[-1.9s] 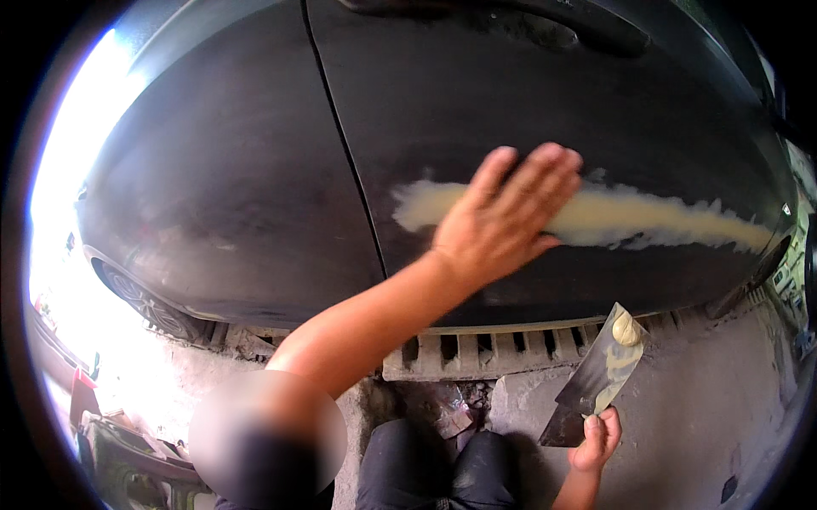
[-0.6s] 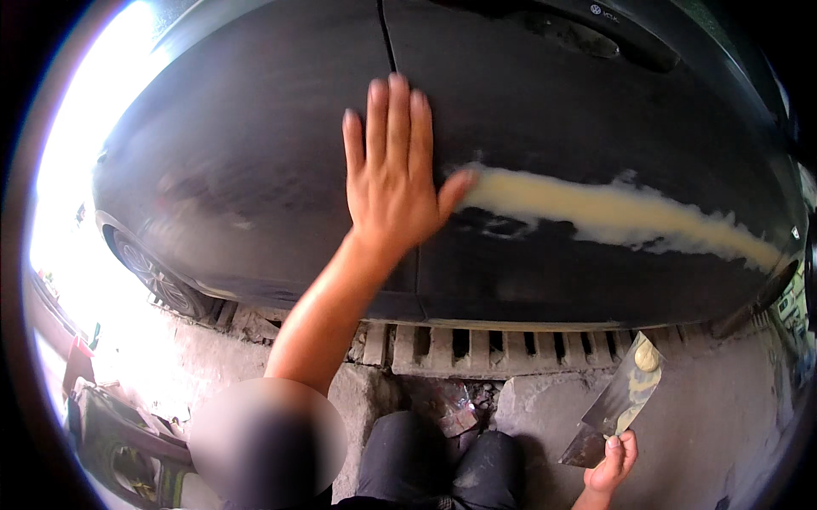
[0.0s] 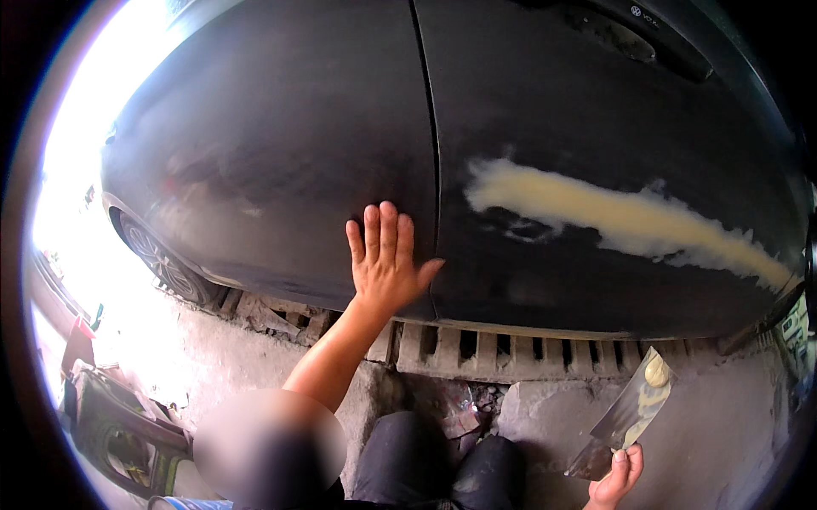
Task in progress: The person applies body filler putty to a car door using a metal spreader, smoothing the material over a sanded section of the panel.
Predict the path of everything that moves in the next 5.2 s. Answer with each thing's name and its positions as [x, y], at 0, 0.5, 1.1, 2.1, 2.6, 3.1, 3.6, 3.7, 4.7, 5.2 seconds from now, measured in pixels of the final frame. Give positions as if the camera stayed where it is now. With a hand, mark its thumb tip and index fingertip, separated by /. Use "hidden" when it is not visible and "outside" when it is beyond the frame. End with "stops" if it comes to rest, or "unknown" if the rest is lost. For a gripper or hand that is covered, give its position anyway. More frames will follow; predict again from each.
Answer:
metal plate with a lump of yellow putty: [634, 403] [631, 402] [626, 399] [636, 403] [618, 395] [613, 393] [612, 392] [609, 394] [475, 404] [354, 324]
dark metal spreader: [592, 458] [590, 457] [583, 454] [592, 452] [577, 450] [576, 449] [578, 457] [575, 459] [543, 459] [489, 434]
left hand: [439, 259]/[398, 208] [427, 248]/[388, 199] [575, 258]/[593, 194] [555, 204]/[558, 115] [586, 258]/[611, 198] [438, 226]/[410, 154] [465, 197]/[407, 113] [475, 200]/[419, 114] [428, 445]/[422, 431] [320, 351]/[336, 312]
right hand: [620, 454]/[619, 459] [617, 455]/[616, 458] [610, 452]/[611, 454] [616, 447]/[612, 449] [600, 447]/[600, 446] [596, 447]/[596, 446] [601, 457]/[605, 439] [598, 458]/[602, 441] [525, 491]/[524, 490] [477, 460]/[525, 420]

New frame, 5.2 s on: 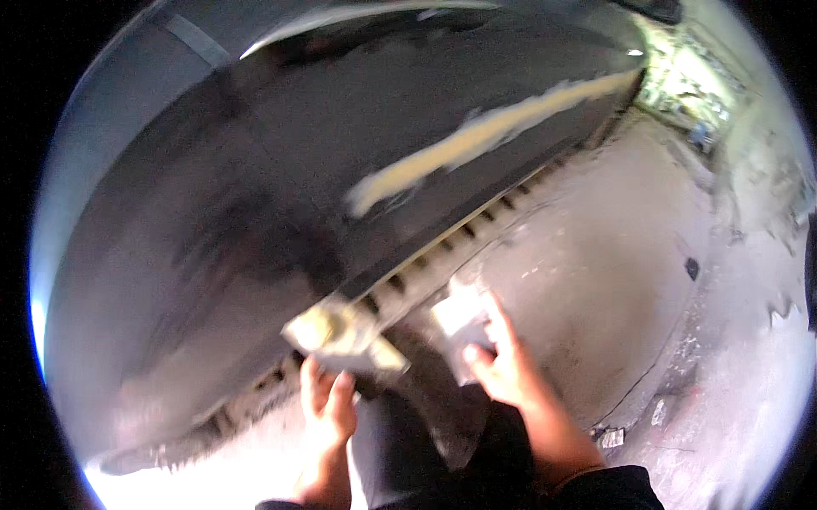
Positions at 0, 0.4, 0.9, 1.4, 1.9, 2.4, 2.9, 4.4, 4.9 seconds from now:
metal plate with a lump of yellow putty: [342, 342] [315, 352] [302, 357] [311, 357] [318, 399] [339, 430] [343, 432] [244, 398] [238, 409]
dark metal spreader: [466, 328] [379, 338] [337, 359] [340, 364] [348, 310] [309, 286] [311, 287] [327, 280] [297, 300]
left hand: [343, 375]/[325, 347] [319, 388]/[299, 357] [319, 399]/[295, 370] [327, 403]/[307, 375] [318, 422]/[307, 403] [342, 452]/[330, 436] [341, 451]/[331, 435] [247, 423]/[227, 395] [240, 434]/[221, 408]
right hand: [474, 345]/[477, 305] [392, 374]/[366, 344] [355, 398]/[325, 372] [355, 397]/[329, 374] [341, 337]/[344, 298] [292, 310]/[304, 270] [299, 312]/[308, 273] [314, 313]/[325, 271] [287, 331]/[291, 291]

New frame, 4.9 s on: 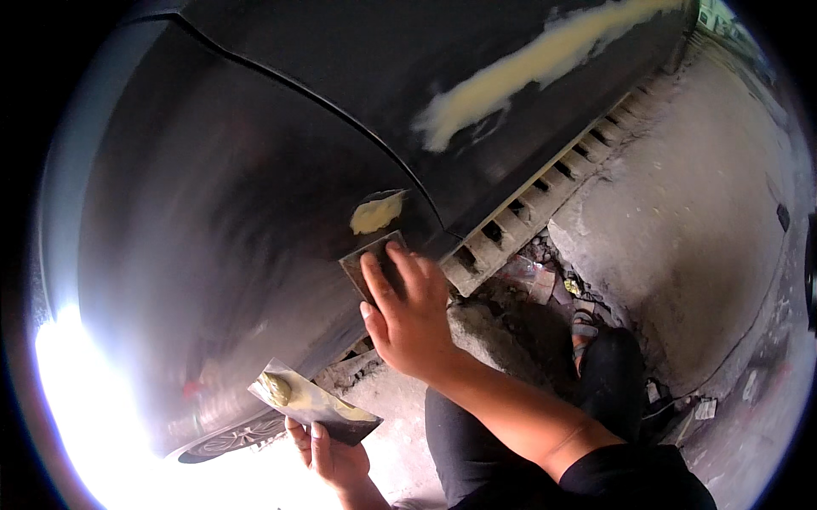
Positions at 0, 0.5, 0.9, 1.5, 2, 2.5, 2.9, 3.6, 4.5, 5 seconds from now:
metal plate with a lump of yellow putty: [314, 402] [319, 404] [316, 404] [306, 406] [307, 406] [308, 408] [305, 407] [334, 374] [530, 279] [420, 310]
dark metal spreader: [378, 265] [390, 247] [400, 224] [368, 258] [370, 240] [391, 221] [379, 259] [407, 396] [603, 301] [557, 326]
left hand: [317, 430]/[294, 401] [319, 429]/[297, 403] [317, 430]/[295, 403] [308, 432]/[286, 405] [308, 433]/[285, 407] [309, 434]/[285, 408] [307, 432]/[284, 406] [341, 403]/[320, 371] [506, 308]/[493, 266] [444, 358]/[413, 306]
right hand: [368, 304]/[367, 255] [379, 284]/[379, 237] [375, 260]/[403, 208] [349, 287]/[380, 236] [340, 269]/[377, 218] [363, 258]/[398, 205] [365, 286]/[394, 230] [436, 425]/[400, 385] [609, 297]/[560, 280] [571, 319]/[572, 294]

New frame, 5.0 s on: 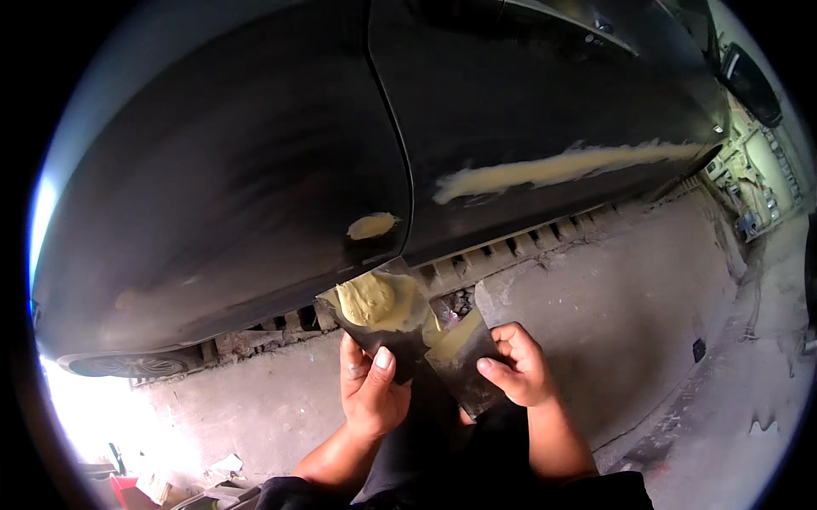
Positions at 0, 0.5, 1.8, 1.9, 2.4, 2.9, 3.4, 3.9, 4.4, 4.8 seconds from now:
metal plate with a lump of yellow putty: [379, 315] [440, 366] [377, 369] [379, 369] [299, 295] [217, 235] [223, 237] stops
dark metal spreader: [468, 363] [465, 390] [446, 354] [445, 351] [518, 312] [513, 229] [490, 198] [455, 157] [455, 153] [460, 177]
left hand: [386, 357]/[374, 310] [399, 396]/[411, 369] [366, 390]/[365, 353] [367, 389]/[366, 353] [298, 337]/[274, 301] [211, 260]/[207, 245] [220, 267]/[215, 251] [224, 267]/[220, 250] [226, 266]/[222, 248] [221, 273]/[216, 251]
right hand: [481, 361]/[487, 344] [481, 388]/[479, 349] [456, 392]/[425, 374] [456, 391]/[425, 373] [505, 347]/[506, 313] [502, 269]/[508, 219] unknown

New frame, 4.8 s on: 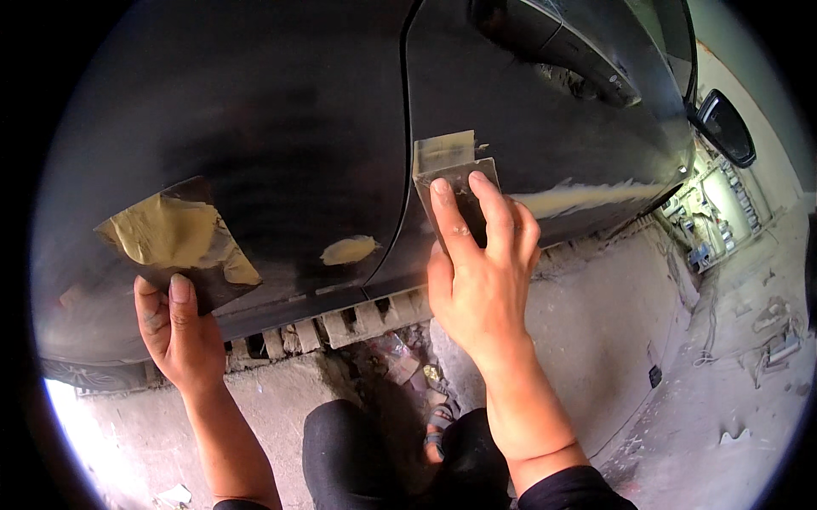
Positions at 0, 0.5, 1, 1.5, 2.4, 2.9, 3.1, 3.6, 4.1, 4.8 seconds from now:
metal plate with a lump of yellow putty: [180, 245] [175, 245] [172, 245] [171, 248] [323, 340] [303, 335] [301, 337] [295, 333] [309, 331] [316, 333]
dark metal spreader: [461, 204] [448, 231] [434, 254] [420, 268] [436, 289] [464, 177] [458, 216] [437, 253] [409, 299] [467, 159]
left hand: [173, 286]/[169, 257] [166, 292]/[157, 258] [162, 294]/[155, 260] [162, 294]/[154, 263] [313, 360]/[305, 332] [297, 360]/[290, 335] [295, 362]/[286, 332] [289, 359]/[282, 332] [302, 356]/[294, 329] [312, 362]/[303, 335]
right hand: [449, 252]/[437, 190] [436, 270]/[428, 219] [414, 282]/[416, 240] [400, 294]/[404, 257] [443, 336]/[429, 301] [463, 232]/[435, 175] [448, 258]/[427, 208] [425, 284]/[413, 247] [403, 338]/[397, 298] [464, 218]/[454, 148]

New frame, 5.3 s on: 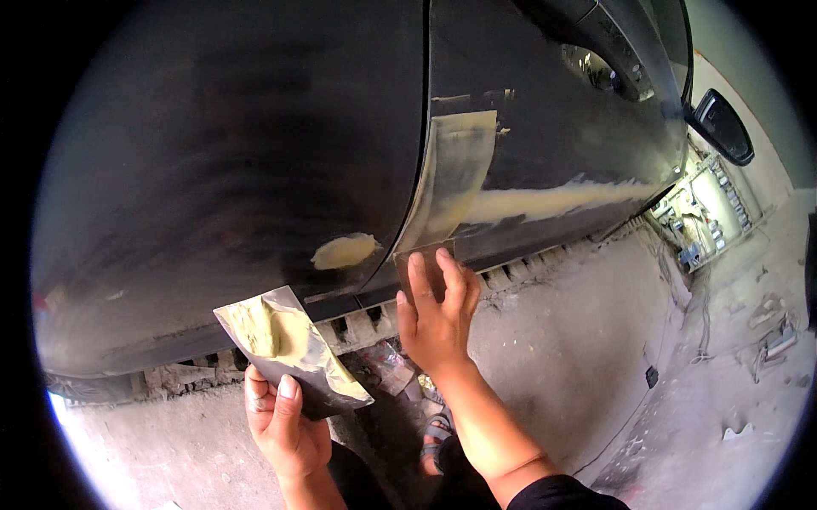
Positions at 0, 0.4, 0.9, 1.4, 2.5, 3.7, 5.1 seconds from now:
metal plate with a lump of yellow putty: [291, 351] [306, 352] [363, 379] [348, 405] [307, 395] [344, 390] [340, 324]
dark metal spreader: [425, 273] [417, 304] [468, 345] [327, 315] [291, 314] [339, 304] [435, 339]
left hand: [286, 382]/[272, 347] [299, 378]/[289, 348] [345, 404]/[344, 365] [327, 430]/[331, 380] [295, 423]/[294, 368] [329, 413]/[331, 366] [339, 370]/[320, 323]
right hand: [407, 297]/[413, 258] [396, 341]/[403, 297] [494, 373]/[448, 326] [445, 186]/[470, 207] [395, 254]/[419, 263] [390, 319]/[395, 312] [423, 378]/[429, 337]

